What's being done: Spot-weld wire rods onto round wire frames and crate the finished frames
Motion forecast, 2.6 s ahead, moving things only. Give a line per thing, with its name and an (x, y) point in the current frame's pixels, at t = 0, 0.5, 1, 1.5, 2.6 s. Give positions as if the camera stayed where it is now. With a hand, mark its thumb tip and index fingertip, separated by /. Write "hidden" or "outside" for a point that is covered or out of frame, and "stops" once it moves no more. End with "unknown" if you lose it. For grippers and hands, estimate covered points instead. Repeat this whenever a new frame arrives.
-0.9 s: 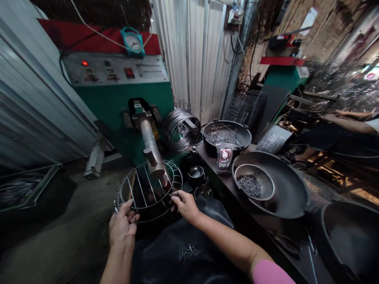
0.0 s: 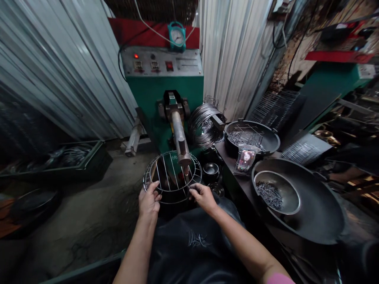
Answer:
left hand: (160, 181)/(152, 185) (160, 179)/(153, 184) (160, 175)/(153, 181) (160, 175)/(153, 180) (146, 185)/(151, 189)
right hand: (190, 189)/(188, 190) (191, 186)/(189, 186) (190, 180)/(189, 181) (191, 179)/(189, 180) (214, 216)/(211, 214)

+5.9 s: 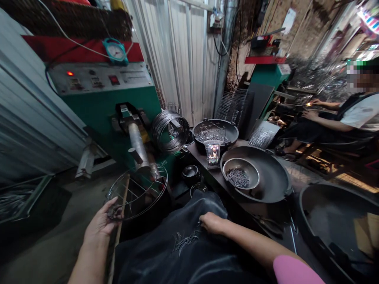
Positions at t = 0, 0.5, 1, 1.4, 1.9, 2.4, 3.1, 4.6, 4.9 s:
round wire rack frame: (137, 192) (134, 191) (134, 186) (132, 184) (136, 182) (139, 180) (140, 180) stops
left hand: (120, 200)/(115, 203) (118, 199)/(107, 207) unknown
right hand: (202, 224)/(201, 227) (198, 215)/(196, 218) (160, 193)/(156, 194) (158, 185)/(155, 186) (156, 191)/(153, 192) (157, 186)/(154, 188) (157, 184)/(155, 185) (166, 189)/(164, 189) (160, 190)/(157, 190)

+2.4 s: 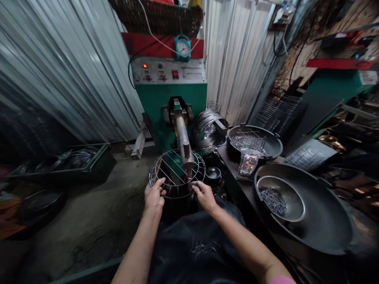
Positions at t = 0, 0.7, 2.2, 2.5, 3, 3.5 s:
right hand: (192, 186)/(189, 186) (192, 183)/(189, 183) (202, 193)/(199, 191) (194, 190)/(191, 189) (192, 190)/(189, 190) (193, 187)/(190, 187)

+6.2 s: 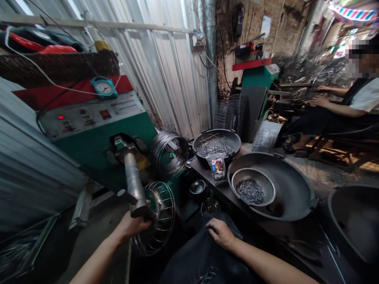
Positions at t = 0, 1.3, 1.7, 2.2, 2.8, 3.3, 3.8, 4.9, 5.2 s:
right hand: (210, 230)/(205, 229) (169, 220)/(171, 221) (167, 216)/(168, 218) (165, 216)/(166, 215) (166, 223)/(169, 222) (173, 226)/(174, 224) (175, 223)/(174, 220) (184, 227)/(184, 226) (175, 225)/(175, 226)

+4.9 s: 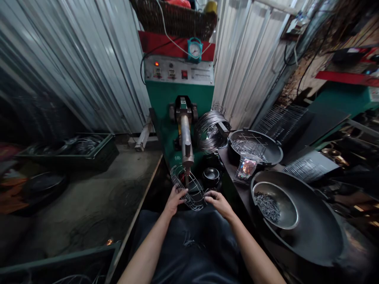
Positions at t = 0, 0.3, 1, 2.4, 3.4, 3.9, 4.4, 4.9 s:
left hand: (187, 188)/(182, 184) (186, 188)/(185, 189) (182, 183)/(185, 185) (187, 193)/(178, 177) (188, 191)/(178, 179) stops
right hand: (204, 197)/(203, 196) (200, 191)/(199, 192) (196, 183)/(196, 187) (197, 189)/(196, 189) (194, 181)/(192, 183) (196, 184)/(196, 186) (197, 186)/(198, 188) (196, 185)/(196, 185)

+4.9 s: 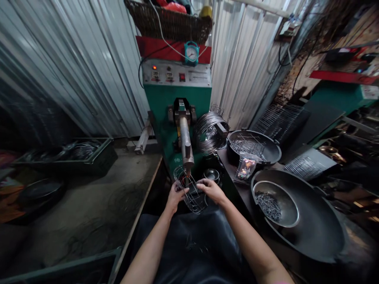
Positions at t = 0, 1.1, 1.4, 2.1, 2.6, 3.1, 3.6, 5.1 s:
left hand: (188, 187)/(181, 181) (188, 191)/(186, 188) (185, 186)/(185, 187) (183, 184)/(185, 185) (183, 185)/(184, 186) (182, 186)/(185, 186) (181, 182)/(185, 187) (188, 200)/(184, 187)
right hand: (197, 186)/(197, 186) (203, 195)/(203, 196) (196, 185)/(197, 186) (195, 182)/(196, 185) (195, 182)/(197, 185) (201, 195)/(203, 196) (196, 184)/(197, 186) (200, 187)/(200, 189)

